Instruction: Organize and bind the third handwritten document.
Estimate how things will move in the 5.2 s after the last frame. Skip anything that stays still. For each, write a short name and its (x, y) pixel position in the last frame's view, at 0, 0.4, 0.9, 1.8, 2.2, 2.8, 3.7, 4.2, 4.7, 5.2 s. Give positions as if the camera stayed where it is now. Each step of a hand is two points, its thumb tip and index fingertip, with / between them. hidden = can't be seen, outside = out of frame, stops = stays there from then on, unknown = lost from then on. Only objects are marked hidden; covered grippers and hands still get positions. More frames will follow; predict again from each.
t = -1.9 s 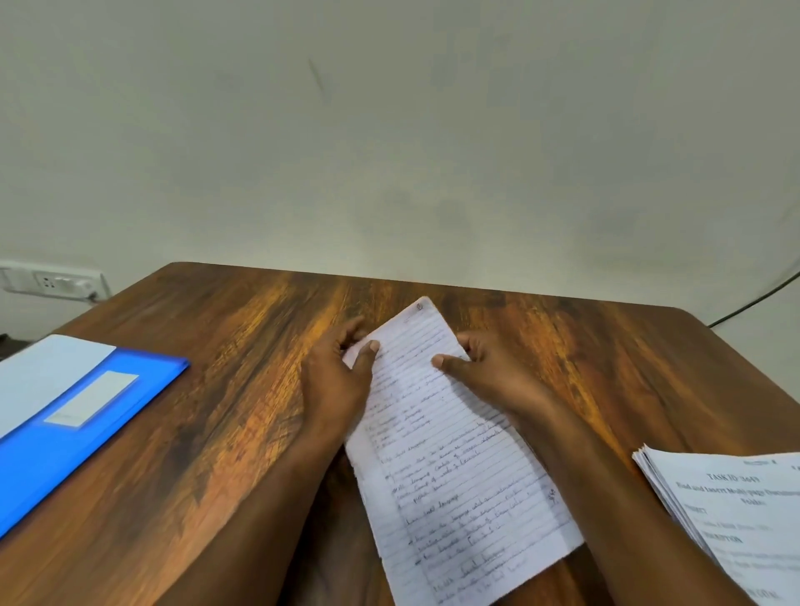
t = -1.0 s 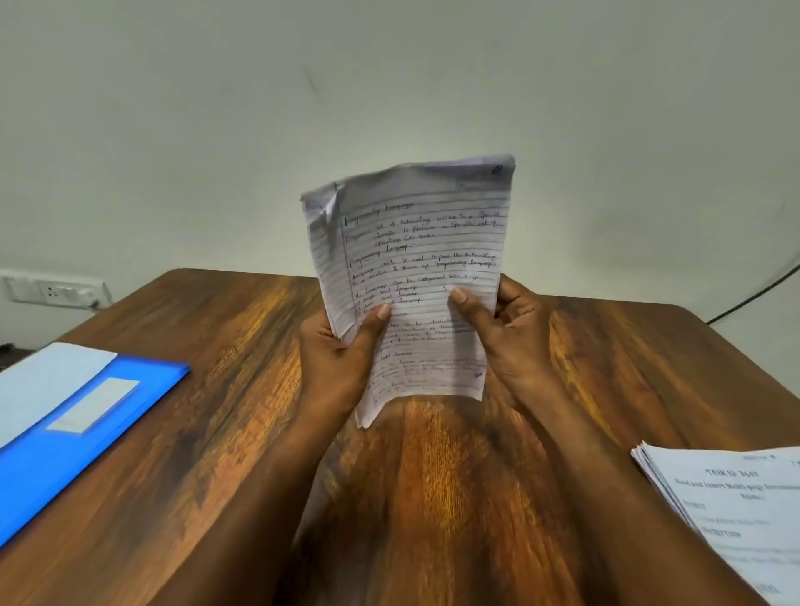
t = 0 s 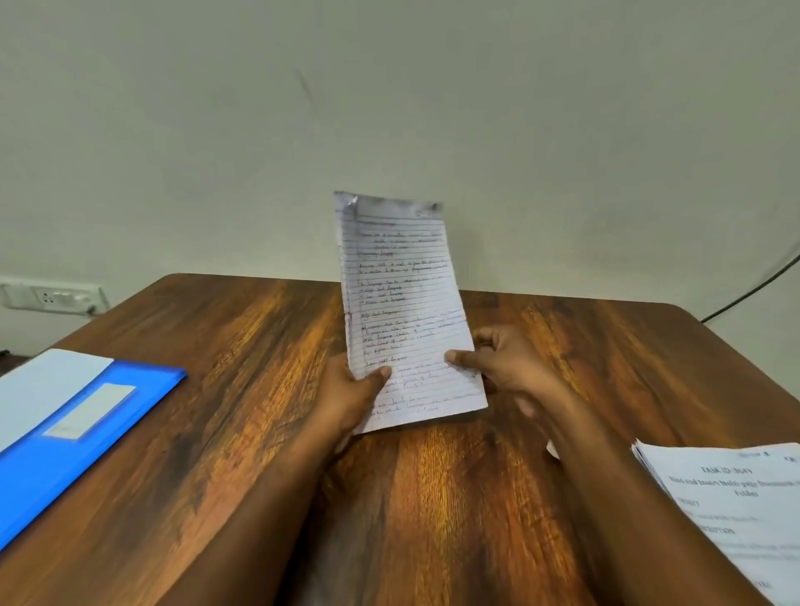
handwritten lined paper sheets: (405, 312) (408, 344) (408, 355) (401, 365) (400, 365) (425, 369) (435, 365) stops
left hand: (387, 369)/(387, 353) (388, 388)/(383, 369) (457, 428)/(435, 367) (445, 416)/(448, 399) (454, 423)/(449, 401) (408, 403)/(396, 364) (384, 418)/(392, 415) (386, 417)/(390, 421) (389, 438)/(392, 427) (385, 446)/(398, 417)
right hand: (450, 360)/(452, 348) (467, 396)/(471, 388) (468, 407)/(469, 400) (461, 405)/(460, 402) (461, 411)/(460, 404) (490, 408)/(488, 402) (497, 399)/(500, 392) stops

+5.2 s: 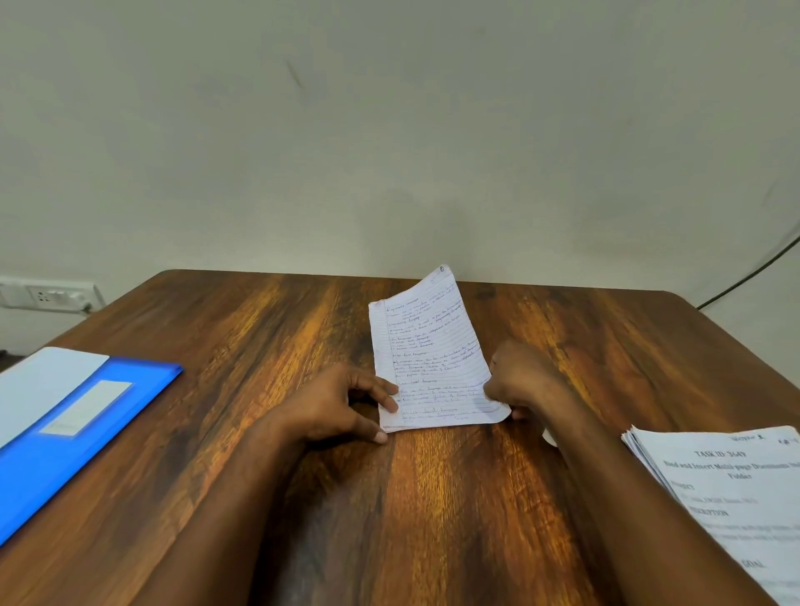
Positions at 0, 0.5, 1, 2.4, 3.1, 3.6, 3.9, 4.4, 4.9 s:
left hand: (382, 438)/(394, 408) (375, 428)/(395, 414) (379, 425)/(401, 407) (389, 414)/(406, 395) (390, 409)/(404, 399) (395, 408)/(405, 401) (395, 401)/(403, 395) (391, 430)/(405, 397) (386, 415)/(407, 398)

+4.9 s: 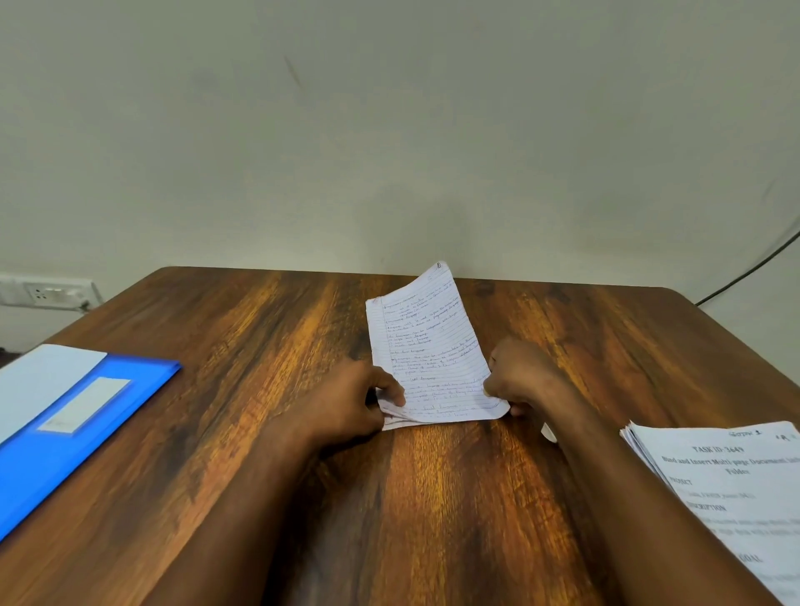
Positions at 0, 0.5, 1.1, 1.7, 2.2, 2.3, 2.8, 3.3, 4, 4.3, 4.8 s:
handwritten lined paper sheets: (431, 351) (431, 352) (430, 352) (430, 352) (429, 348) (428, 347) (426, 350) (410, 350) (397, 338) (402, 328) (425, 289)
left hand: (385, 411)/(405, 394) (387, 406)/(403, 389) (395, 415)/(391, 412) (394, 415)/(405, 399) (398, 398)/(406, 386) (405, 395)/(408, 386) (398, 370)/(401, 397) (376, 361)/(327, 323) (353, 338)/(354, 322) (371, 347)/(376, 332) (388, 336)/(390, 321)
right hand: (492, 387)/(495, 380) (490, 387)/(495, 380) (489, 386)/(494, 379) (490, 385)/(494, 378) (492, 384)/(496, 378) (492, 384)/(496, 378) (491, 384)/(494, 378) (470, 401)/(476, 396) (431, 369)/(434, 354) (434, 347)/(438, 335) (443, 331)/(446, 321)

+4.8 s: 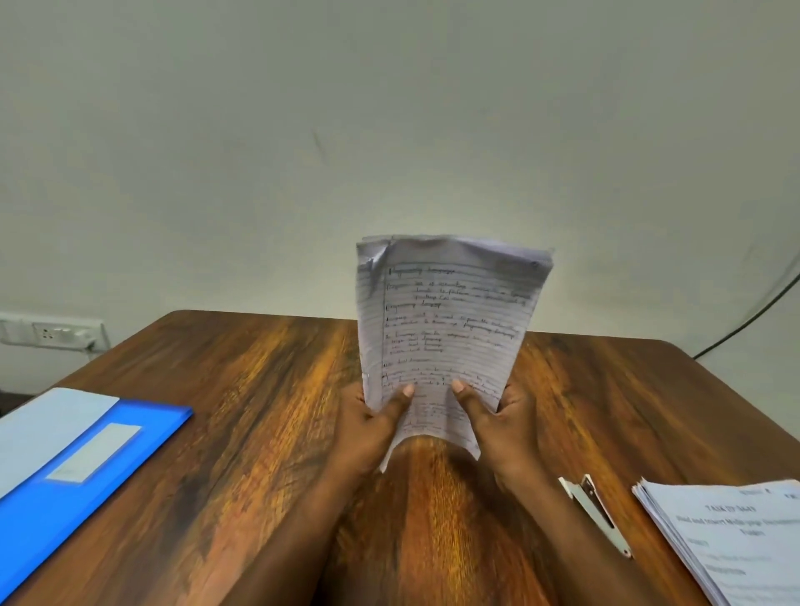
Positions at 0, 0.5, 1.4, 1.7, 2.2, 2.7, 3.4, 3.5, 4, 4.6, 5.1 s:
handwritten lined paper sheets: (441, 344) (440, 341) (466, 357) (458, 357) (434, 372) (449, 373) (438, 378) (441, 382) (420, 389) (406, 415) (373, 435)
left hand: (405, 388)/(407, 374) (408, 406)/(412, 392) (410, 401)/(409, 392) (439, 426)/(419, 392) (368, 405)/(353, 375) (363, 389)/(365, 382) (364, 409)/(363, 393) (360, 410)/(360, 394) (340, 414)/(344, 405) (378, 433)/(353, 361) (462, 473)/(463, 453)
right hand: (458, 384)/(460, 375) (456, 400)/(455, 390) (482, 399)/(484, 389) (468, 401)/(474, 385) (511, 388)/(521, 372) (496, 401)/(517, 375) (479, 423)/(498, 391) (481, 427)/(500, 393) (492, 429)/(501, 420) (482, 445)/(488, 432) (472, 457)/(478, 439)

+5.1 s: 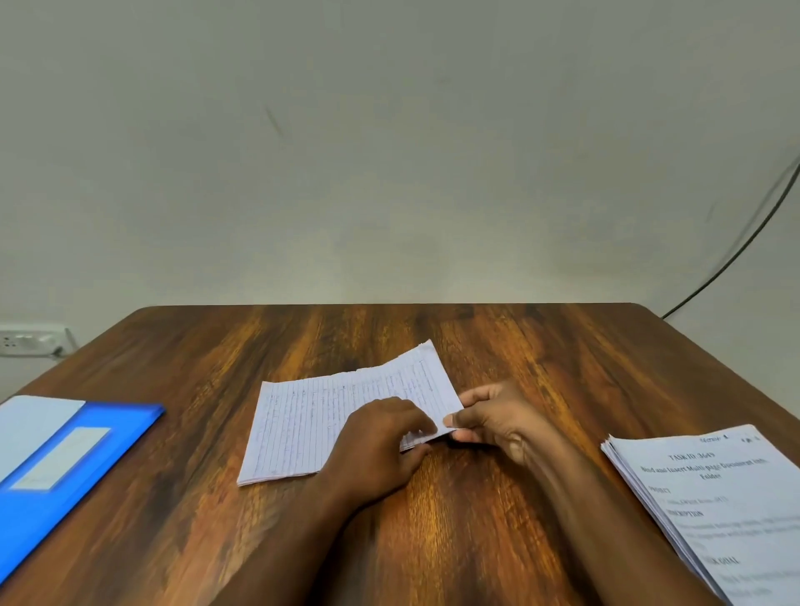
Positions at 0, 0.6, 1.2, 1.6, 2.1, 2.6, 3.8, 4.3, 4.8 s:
handwritten lined paper sheets: (348, 416) (339, 426) (332, 427) (332, 430) (325, 432) (319, 435) stops
small metal stapler: (556, 461) (556, 461) (556, 461) (566, 485) (494, 453) (468, 444) stops
left hand: (435, 445)/(435, 426) (434, 436)/(438, 429) (436, 438)/(443, 433) (436, 439)/(443, 433) (430, 430)/(436, 424) (425, 426)/(424, 429) (433, 428)/(428, 439) stops
right hand: (446, 429)/(452, 412) (448, 435)/(451, 423) (508, 417)/(523, 408) (527, 471)/(548, 436) (470, 448)/(467, 430) (442, 418)/(443, 436) (435, 413)/(443, 435) stops

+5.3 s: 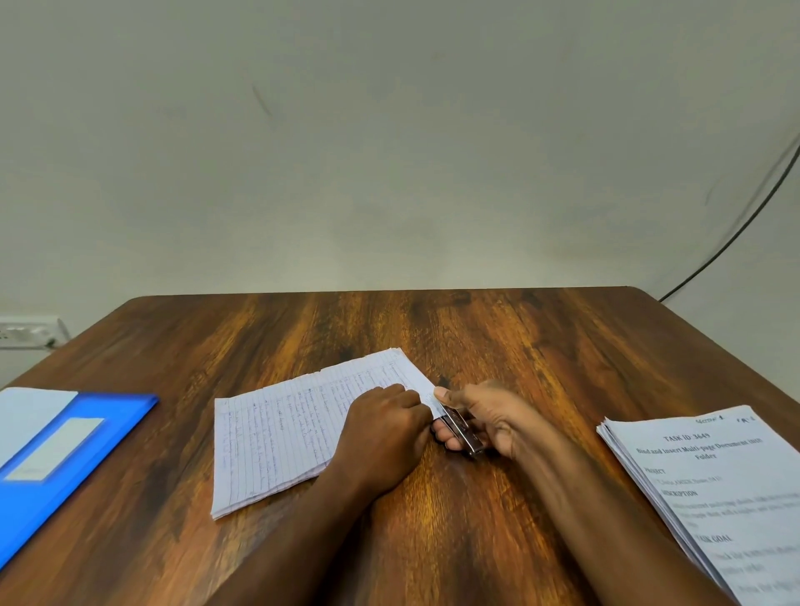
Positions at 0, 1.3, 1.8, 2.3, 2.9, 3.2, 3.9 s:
handwritten lined paper sheets: (319, 425) (316, 429) (316, 429) (316, 429) (319, 430) (358, 411) (408, 444)
small metal stapler: (459, 429) (495, 414) (506, 425) (512, 418) (520, 409) stops
left hand: (432, 419)/(422, 431) (430, 416)/(425, 420) (429, 415)/(422, 420) (427, 412)/(424, 411) (430, 413)/(423, 417) (433, 402)/(416, 384) (383, 392)/(360, 362)
right hand: (432, 397)/(439, 418) (462, 384)/(493, 400) (475, 389)/(509, 392) (439, 370)/(470, 393) (430, 397)/(434, 389) (472, 375)/(465, 367) (488, 353)/(482, 348)

